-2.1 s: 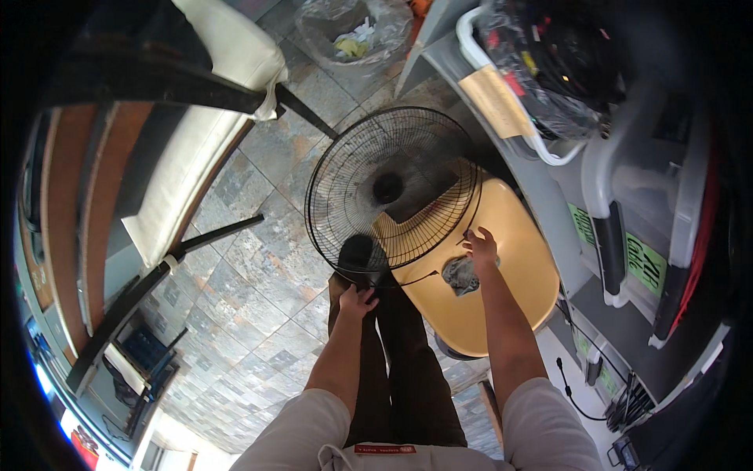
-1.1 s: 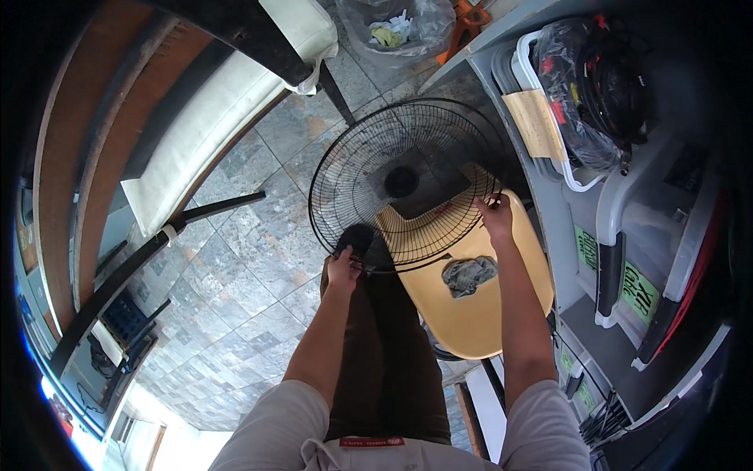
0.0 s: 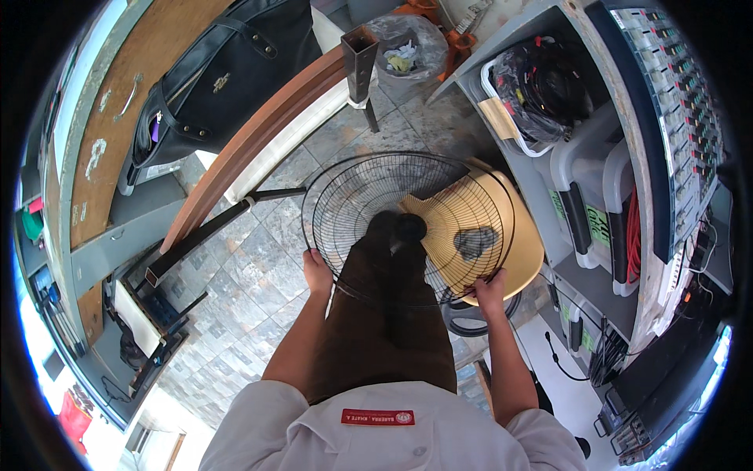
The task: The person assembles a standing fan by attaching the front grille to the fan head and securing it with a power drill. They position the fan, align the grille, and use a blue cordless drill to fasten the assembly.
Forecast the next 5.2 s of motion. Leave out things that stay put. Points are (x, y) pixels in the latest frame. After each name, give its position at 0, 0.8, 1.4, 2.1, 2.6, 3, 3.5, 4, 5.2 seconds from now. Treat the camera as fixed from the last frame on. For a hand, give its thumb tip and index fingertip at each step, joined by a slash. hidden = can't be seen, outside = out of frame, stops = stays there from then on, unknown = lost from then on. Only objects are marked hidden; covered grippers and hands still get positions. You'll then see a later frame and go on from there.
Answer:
black wire front fan grille: (408, 227) (410, 220) (405, 212) (405, 213) (405, 213) (404, 215) (410, 216) (418, 221) (446, 242)
thin black grille retaining ring: (408, 230) (408, 220) (403, 219) (405, 218) (405, 219) (405, 222) (410, 223) (417, 230) (444, 253)
left hand: (313, 248)/(315, 253) (309, 245)/(312, 248) (308, 243)/(312, 245) (310, 242)/(314, 245) (311, 241)/(315, 244) (313, 238)/(314, 241) (316, 236)/(317, 240) (320, 237)/(321, 240) (350, 245)/(353, 246)
right hand: (479, 278)/(489, 273) (478, 271)/(489, 266) (471, 267)/(483, 264) (468, 267)/(480, 264) (467, 268)/(479, 265) (466, 271)/(477, 267) (468, 274)/(479, 270) (473, 281)/(483, 277) (486, 304)/(493, 302)

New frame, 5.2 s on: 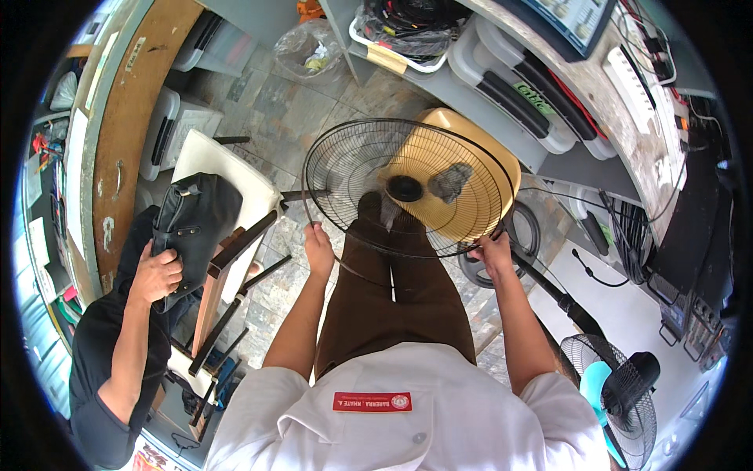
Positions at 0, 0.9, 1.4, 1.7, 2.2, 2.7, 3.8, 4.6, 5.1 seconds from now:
black wire front fan grille: (406, 187) (445, 373) (474, 419) (489, 451) outside (570, 459) (606, 442) (614, 408) (612, 425)
thin black grille retaining ring: (408, 198) (441, 376) (465, 415) (489, 438) outside (569, 470) (608, 442) (611, 436) (614, 425)
left hand: (317, 224)/(323, 226) (377, 359)/(389, 347) (475, 413)/(481, 410) (514, 445)/(504, 437) outside outside (667, 420)/(666, 408) (659, 428)/(663, 414) (659, 431)/(663, 417)
right hand: (480, 235)/(489, 231) (491, 396)/(487, 387) (497, 443)/(490, 439) (500, 459)/(497, 456) outside outside (611, 457)/(606, 453) (606, 446)/(613, 441) (585, 431)/(595, 417)

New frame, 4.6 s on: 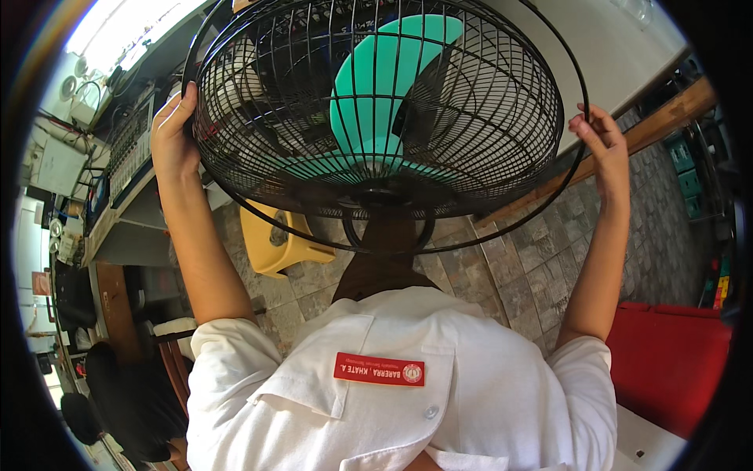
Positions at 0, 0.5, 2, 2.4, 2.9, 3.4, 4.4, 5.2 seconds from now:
thin black grille retaining ring: (386, 108) (391, 107) (404, 100) (394, 105) (384, 104) (380, 102) (390, 98) (378, 96)
left hand: (188, 87)/(203, 81) (186, 84)/(201, 80) (192, 40)/(197, 43) (191, 51)/(194, 57) (175, 64)/(180, 67) (196, 66)/(197, 73) (206, 60)/(207, 66) (200, 57)/(208, 60)
right hand: (578, 120)/(578, 104) (547, 176)/(540, 154) (533, 171)/(530, 168) (529, 164)/(528, 163) (528, 158)/(529, 156) (534, 151)/(536, 142) (533, 150)/(532, 150) (535, 134)/(532, 138)

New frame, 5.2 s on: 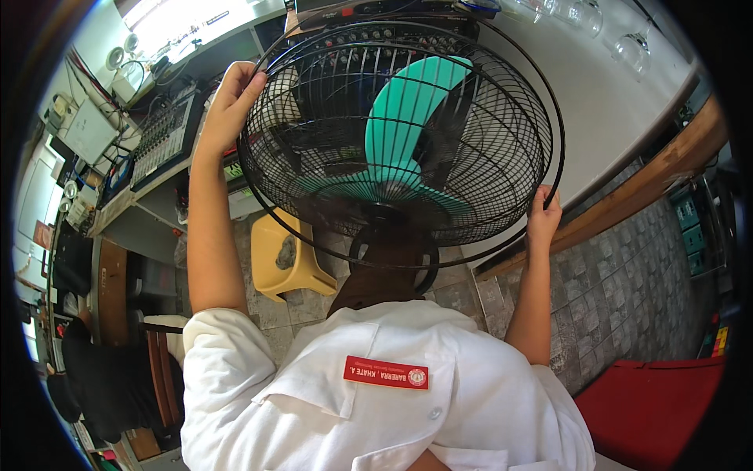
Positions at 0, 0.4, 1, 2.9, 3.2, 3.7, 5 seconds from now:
black wire front fan grille: (393, 144) (396, 148) (395, 151) (399, 163) (399, 155) (400, 161) (406, 156)
thin black grille retaining ring: (401, 138) (379, 140) (396, 143) (393, 163) (398, 155) (400, 161) (407, 162)
left hand: (256, 71)/(260, 75) (227, 132)/(227, 115) (249, 167)/(253, 165) (251, 188)/(257, 183) (252, 183)/(259, 186) (241, 171)/(249, 184) (247, 154)/(256, 153)
right hand: (538, 187)/(535, 191) (544, 188)/(538, 187) (545, 185)/(540, 187) (556, 175)/(542, 178) (557, 167)/(543, 169) (562, 164)/(547, 178) (560, 173)/(535, 188)

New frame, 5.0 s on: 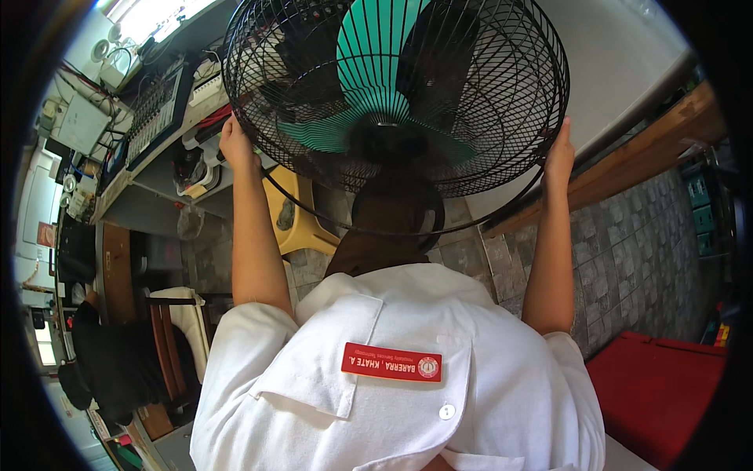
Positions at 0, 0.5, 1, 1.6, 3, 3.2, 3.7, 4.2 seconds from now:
thin black grille retaining ring: (395, 102) (393, 106) (384, 103) (380, 91) (386, 93) (390, 94) (387, 94) (385, 100)
left hand: (231, 112)/(240, 110) (237, 125)/(246, 120) (246, 135)/(250, 126) (228, 136)/(231, 124) (235, 150)/(253, 129) (234, 151)/(251, 127) (235, 154)/(251, 132) (239, 148)/(250, 132)
right hand: (567, 116)/(540, 133) (561, 111)/(537, 120) (556, 103)/(534, 110) (561, 113)/(545, 113) (551, 126)/(530, 116) (549, 128)/(534, 119) (551, 131)/(535, 122) (546, 130)/(538, 127)

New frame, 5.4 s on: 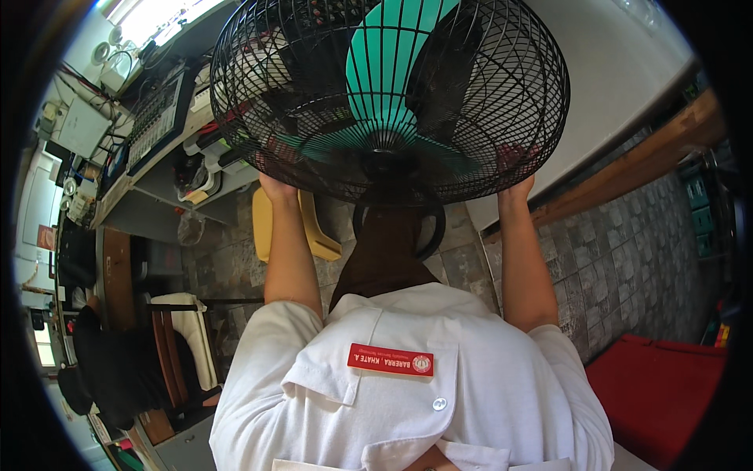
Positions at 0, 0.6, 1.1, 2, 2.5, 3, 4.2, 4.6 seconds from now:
right hand: (535, 147)/(517, 145) (533, 152)/(519, 143) (536, 153)/(523, 140) (540, 154)/(527, 137) (540, 157)/(529, 140) (542, 168)/(528, 152) (545, 167)/(530, 151) (545, 166)/(535, 153)

